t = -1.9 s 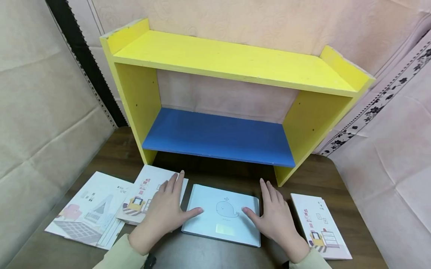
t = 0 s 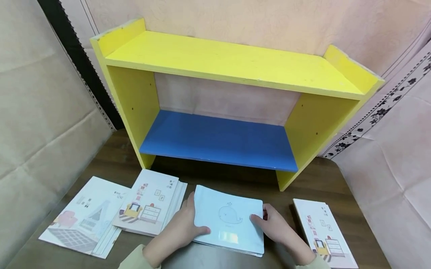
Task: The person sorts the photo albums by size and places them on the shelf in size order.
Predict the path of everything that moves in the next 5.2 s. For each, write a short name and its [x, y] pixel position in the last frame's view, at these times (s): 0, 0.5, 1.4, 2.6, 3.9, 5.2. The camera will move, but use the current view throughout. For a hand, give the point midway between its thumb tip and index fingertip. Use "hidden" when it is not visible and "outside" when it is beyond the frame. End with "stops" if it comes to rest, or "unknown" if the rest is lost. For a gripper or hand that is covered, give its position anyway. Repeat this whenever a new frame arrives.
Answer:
stack of light blue whale albums: [228, 220] [228, 215] [217, 197] [243, 129] [248, 82] [242, 64]
left hand: [200, 210] [198, 194] [183, 181] [191, 146] [183, 87] [197, 68]
right hand: [254, 213] [256, 207] [247, 204] [284, 150] [299, 103] [294, 88]

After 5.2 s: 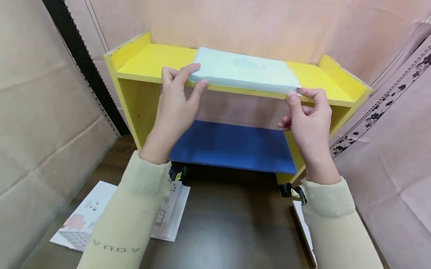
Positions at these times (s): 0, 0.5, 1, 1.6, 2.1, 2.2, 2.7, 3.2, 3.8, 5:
stack of white albums with room illustration: [170, 210] [170, 210] [170, 210] [170, 210] [170, 210] [170, 210] [156, 213] [156, 210] [170, 212] [190, 217]
left hand: [203, 74] [202, 74] [200, 74] [178, 156] [149, 183] [146, 186] [146, 195] [146, 200] [161, 205] [181, 200]
right hand: [292, 93] [293, 93] [294, 92] [241, 163] [209, 202] [205, 205] [199, 208] [201, 204] [201, 207] [213, 206]

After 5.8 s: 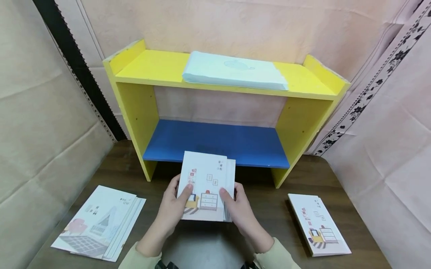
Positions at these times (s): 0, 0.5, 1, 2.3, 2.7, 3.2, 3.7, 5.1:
stack of white albums with room illustration: [207, 186] [204, 178] [203, 175] [177, 145] [174, 140] stops
left hand: [188, 179] [187, 175] [195, 190] [168, 158] [167, 157] [166, 157] [177, 171] [244, 210]
right hand: [221, 186] [216, 193] [219, 187] [191, 165] [185, 160] [186, 162] [225, 179] [316, 205]

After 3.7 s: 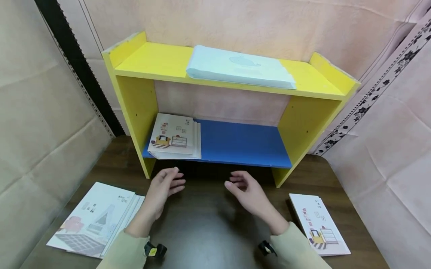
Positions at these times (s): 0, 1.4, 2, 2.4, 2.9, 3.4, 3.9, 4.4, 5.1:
stack of white albums with room illustration: [319, 223] [317, 224] [306, 225] [299, 228] [299, 229] [279, 227] [252, 222] [231, 212] [232, 180]
left hand: [177, 169] [245, 210] [284, 228] [281, 225] [280, 228] [267, 218] [239, 208] [217, 192] [220, 187]
right hand: [226, 179] [317, 206] [308, 208] [304, 207] [304, 206] [284, 202] [262, 199] [244, 207] [247, 183]

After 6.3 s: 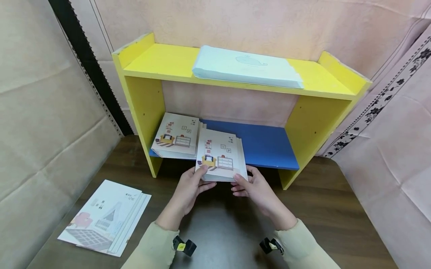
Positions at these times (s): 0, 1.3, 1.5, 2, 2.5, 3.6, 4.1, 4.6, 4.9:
stack of white albums with room illustration: [220, 155] [220, 142] [219, 141] stops
stack of white albums with building illustration: [105, 217] [105, 217] [105, 217] [105, 217] [105, 217] [105, 217] [106, 217] [123, 217] [130, 217]
left hand: [207, 165] [206, 160] [205, 158] [205, 157] [203, 159] [149, 183] [118, 190] [114, 200] [121, 200]
right hand: [237, 171] [233, 167] [231, 165] [231, 162] [232, 164] [181, 199] [169, 203] [161, 208] [162, 209]

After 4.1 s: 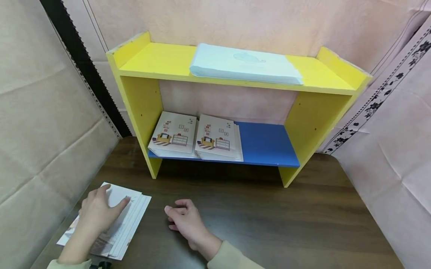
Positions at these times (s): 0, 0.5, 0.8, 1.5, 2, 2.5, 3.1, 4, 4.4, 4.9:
stack of white albums with building illustration: [105, 220] [122, 219] [130, 219] [133, 219] [157, 216] [182, 215] [200, 212] [222, 207] [237, 185] [248, 172]
left hand: [117, 192] [113, 202] [121, 202] [125, 203] [145, 200] [172, 198] [187, 195] [208, 193] [221, 200] [236, 188]
right hand: [169, 204] [161, 210] [162, 210] [162, 212] [176, 206] [197, 199] [217, 197] [235, 195] [251, 180] [259, 173]

